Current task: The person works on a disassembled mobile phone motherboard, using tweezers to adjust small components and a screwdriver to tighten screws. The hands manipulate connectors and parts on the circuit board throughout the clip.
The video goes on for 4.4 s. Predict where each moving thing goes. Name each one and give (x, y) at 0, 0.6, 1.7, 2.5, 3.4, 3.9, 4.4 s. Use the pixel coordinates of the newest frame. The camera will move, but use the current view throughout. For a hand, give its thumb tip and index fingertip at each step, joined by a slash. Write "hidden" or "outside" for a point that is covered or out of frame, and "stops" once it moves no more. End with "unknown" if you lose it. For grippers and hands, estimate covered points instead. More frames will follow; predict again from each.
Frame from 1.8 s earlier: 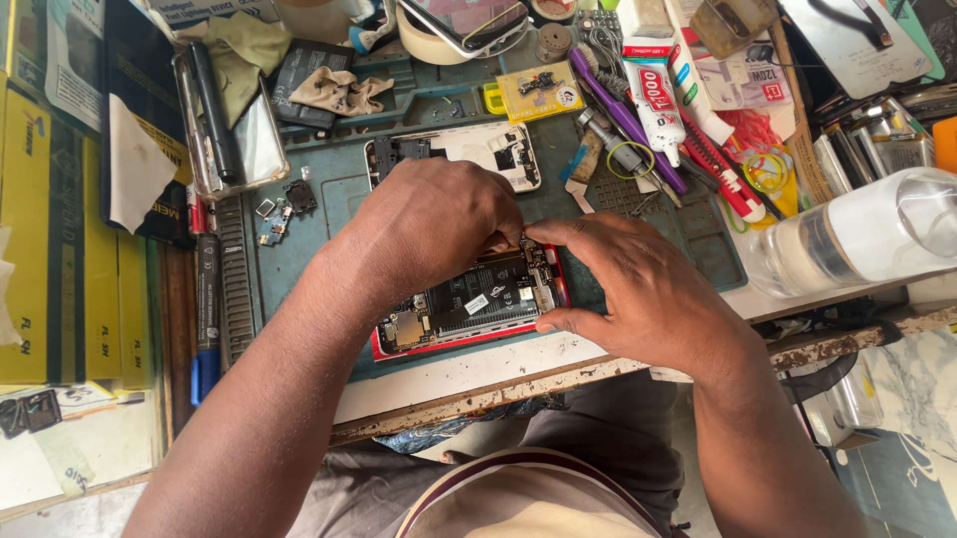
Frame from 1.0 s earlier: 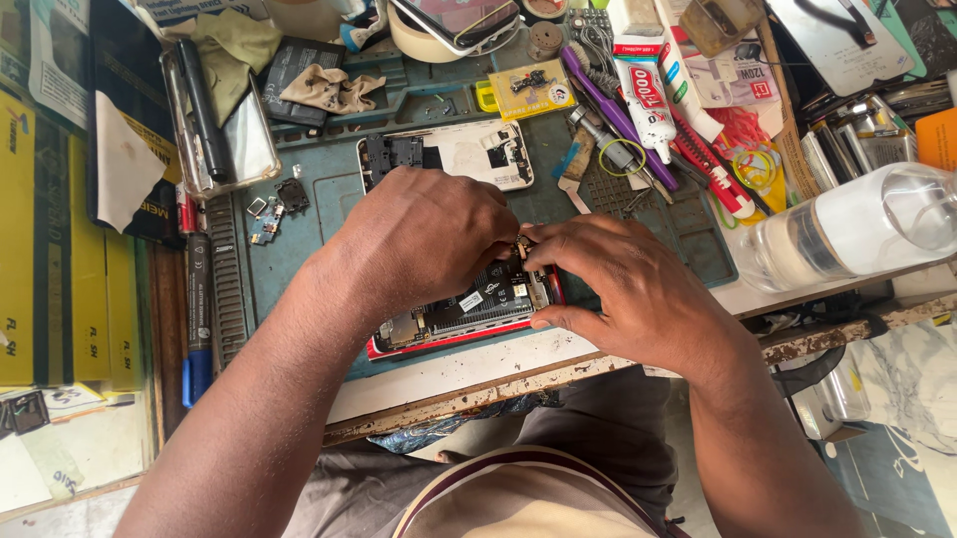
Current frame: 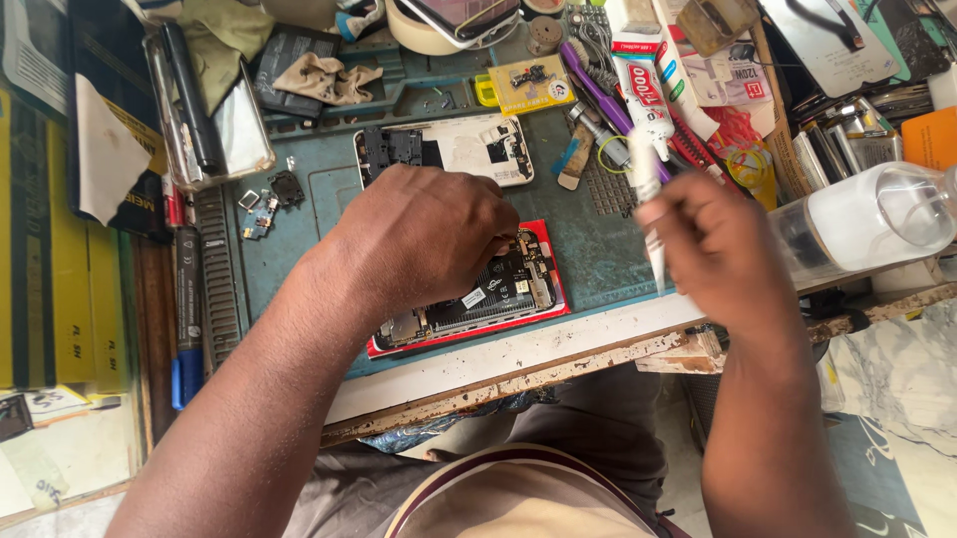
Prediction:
metal tweezers: (649, 206) (628, 216) (611, 238) (607, 245) (604, 255) (601, 195) (594, 198)
left hand: (498, 243)/(487, 243) (506, 300)/(504, 236) (504, 307)/(511, 233) stops
right hand: (635, 206)/(647, 216) (578, 240)/(596, 211) (556, 259)/(573, 235) (553, 259)/(572, 236) (546, 264)/(569, 242) (553, 222)/(572, 196) (541, 228)/(561, 201)

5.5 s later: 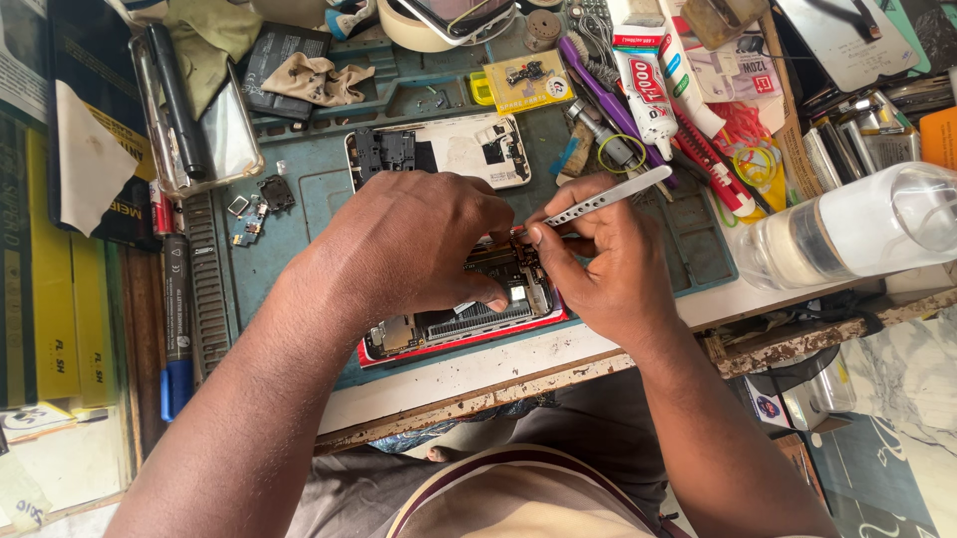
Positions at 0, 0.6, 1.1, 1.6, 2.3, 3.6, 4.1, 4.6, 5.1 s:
metal tweezers: (592, 203) (589, 207) (592, 212) (658, 180) (616, 220) (611, 213) (611, 210) (611, 217) (585, 181)
small black plastic phone cover piece: hidden hidden hidden hidden hidden (359, 149) (362, 144) (386, 121) (520, 237)
left hand: (498, 309)/(507, 231) (437, 219)/(448, 226) (411, 239)/(420, 244) (402, 167)/(407, 177) (353, 155)/(333, 135) (374, 205)/(344, 118) (357, 145)/(341, 112) (372, 128)/(380, 93) (501, 196)/(518, 134)
right hand: (538, 229)/(555, 205) (534, 233)/(553, 209) (541, 232)/(558, 210) (616, 211)/(616, 180) (613, 251)/(622, 202) (623, 233)/(632, 213) (623, 234)/(634, 213) (627, 236)/(641, 210) (549, 274)/(553, 191)

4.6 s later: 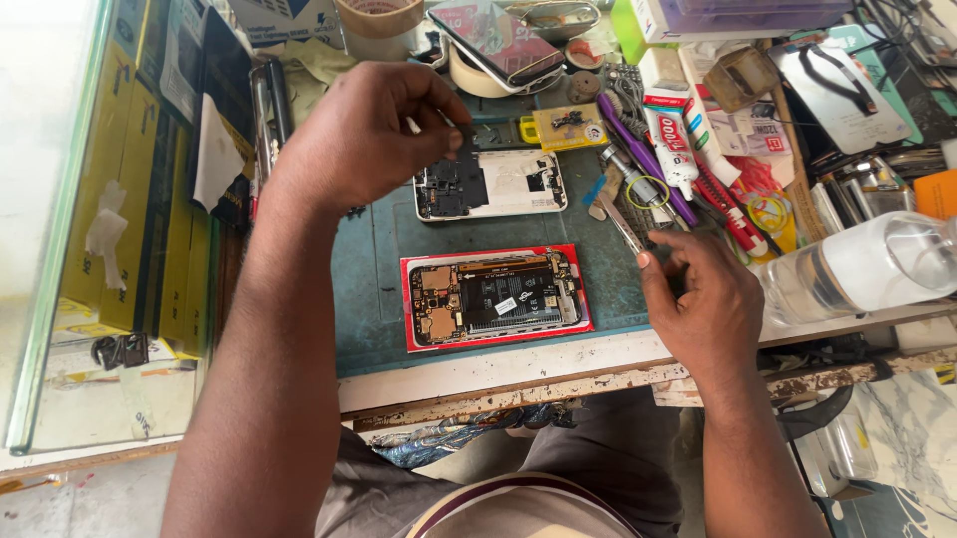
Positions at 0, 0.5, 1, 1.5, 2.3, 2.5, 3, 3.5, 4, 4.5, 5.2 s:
metal tweezers: (631, 242) (602, 197) stops
small black plastic phone cover piece: (461, 143) (559, 240) (569, 244) (572, 274) (575, 272) (572, 272) (577, 272) (573, 273) (567, 276) stops
left hand: (450, 147)/(459, 122) (546, 206)/(563, 160) (556, 211)/(574, 139) (524, 226)/(531, 214) (518, 259)/(543, 255) (512, 258)/(542, 255) (518, 256)/(546, 253) (516, 256)/(544, 259) (524, 262)/(542, 263) (513, 268)/(540, 272) (533, 266)/(541, 268)
right hand: (644, 258)/(657, 236) (581, 272)/(589, 203) (576, 281)/(572, 213) (581, 314)/(573, 249) (583, 314)/(577, 256) (583, 314)/(575, 255) (585, 313)/(579, 251) (583, 314)/(573, 252) (581, 317)/(565, 254) (579, 316)/(565, 254) (572, 315)/(558, 257)

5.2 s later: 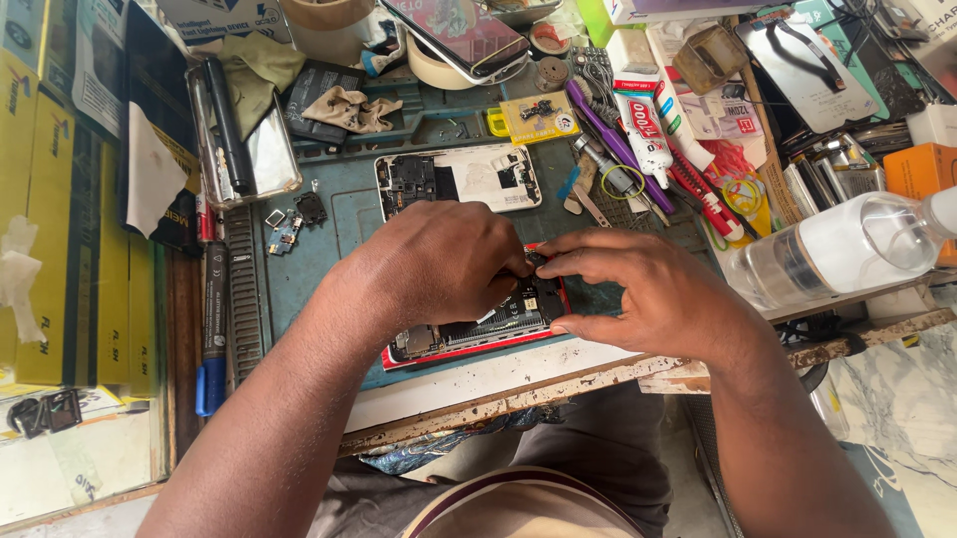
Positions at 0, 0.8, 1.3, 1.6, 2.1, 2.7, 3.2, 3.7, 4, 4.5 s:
silver precision screwdriver: (618, 178) (618, 178) (618, 178) (618, 178) (618, 178) (618, 178) (608, 165) (706, 75) (712, 58) (636, 40)
small black plastic phone cover piece: (547, 291) (545, 296) (544, 297) (544, 297) (544, 298) (540, 291) (542, 295) (537, 275) (534, 263) (529, 243)
left hand: (513, 282)/(522, 281) (517, 274)/(520, 270) (522, 284)/(511, 275) (519, 286)/(504, 277) (514, 284)/(510, 281) (527, 305)/(517, 284) (514, 296)/(515, 290) (544, 306)/(518, 286) (536, 296)/(527, 311) (538, 315)/(533, 319)
right hand: (558, 331)/(539, 270) (566, 321)/(537, 274) (557, 331)/(542, 272) (559, 329)/(547, 284) (562, 319)/(557, 284) (558, 314)/(564, 275) (589, 166)/(604, 155) (715, 66)/(718, 68) (715, 39)/(739, 9) (616, 56)/outside

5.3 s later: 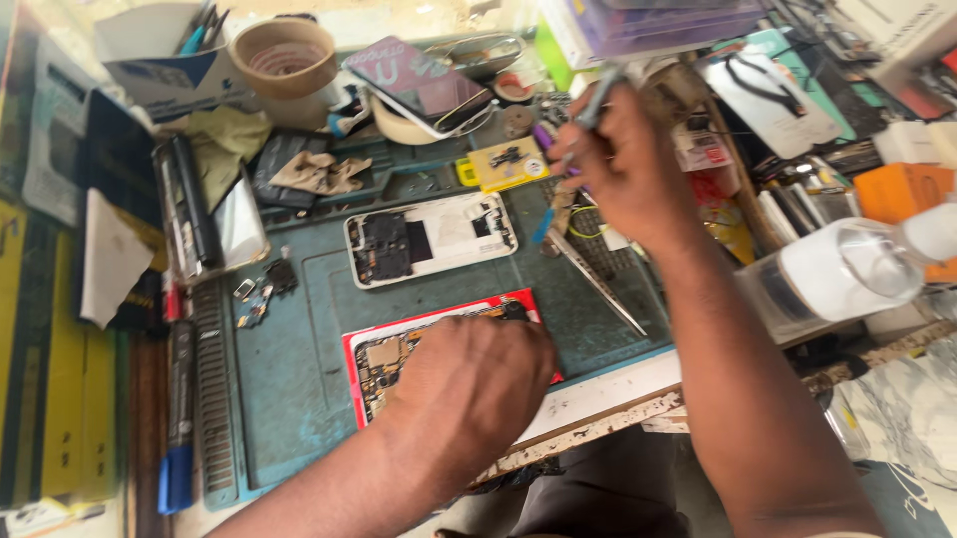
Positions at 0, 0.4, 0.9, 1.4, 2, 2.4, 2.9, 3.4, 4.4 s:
silver precision screwdriver: (589, 117) (560, 124) (518, 155) (525, 160) (512, 174) (573, 136) (608, 305) (610, 312) (599, 313)
left hand: (523, 369)/(514, 379) (510, 365)/(503, 374) (512, 361)/(498, 369) (507, 363)/(495, 365) (504, 356)/(498, 360) (516, 345)/(496, 355) (529, 369)/(507, 344) (523, 352)/(507, 342) (515, 330)/(502, 330)
right hand: (566, 127)/(580, 112) (531, 154)/(547, 100) (502, 179)/(518, 102) (509, 178)/(516, 110) (497, 197)/(504, 129) (553, 153)/(601, 55) (605, 312)/(652, 228) (601, 316)/(649, 243) (589, 317)/(630, 248)

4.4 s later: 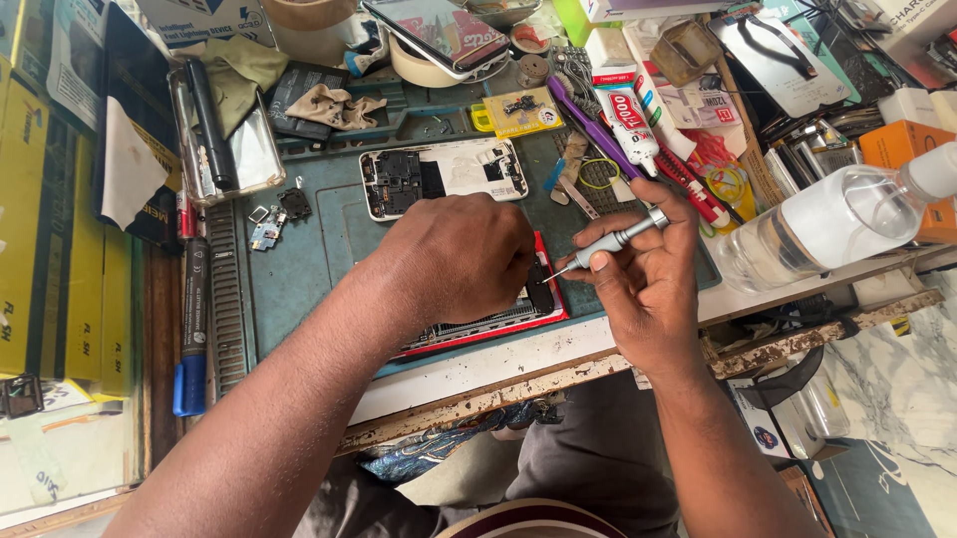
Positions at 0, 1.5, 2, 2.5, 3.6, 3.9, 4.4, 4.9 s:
silver precision screwdriver: (606, 245) (570, 251) (572, 240) (578, 243) (580, 244) (593, 241) (583, 242) (584, 245)
left hand: (523, 260)/(509, 263) (515, 276)/(513, 270) (517, 280)/(511, 273) (518, 280)/(514, 277) (504, 279)/(504, 286) (507, 281)/(520, 283) (501, 280)/(511, 285) (499, 278)/(513, 283)
right hand: (594, 253)/(639, 185) (567, 260)/(564, 184) (556, 253)/(568, 179) (561, 257)/(566, 185) (559, 262)/(568, 186) (565, 266)/(576, 189) (562, 270)/(570, 191) (564, 266)/(565, 195)

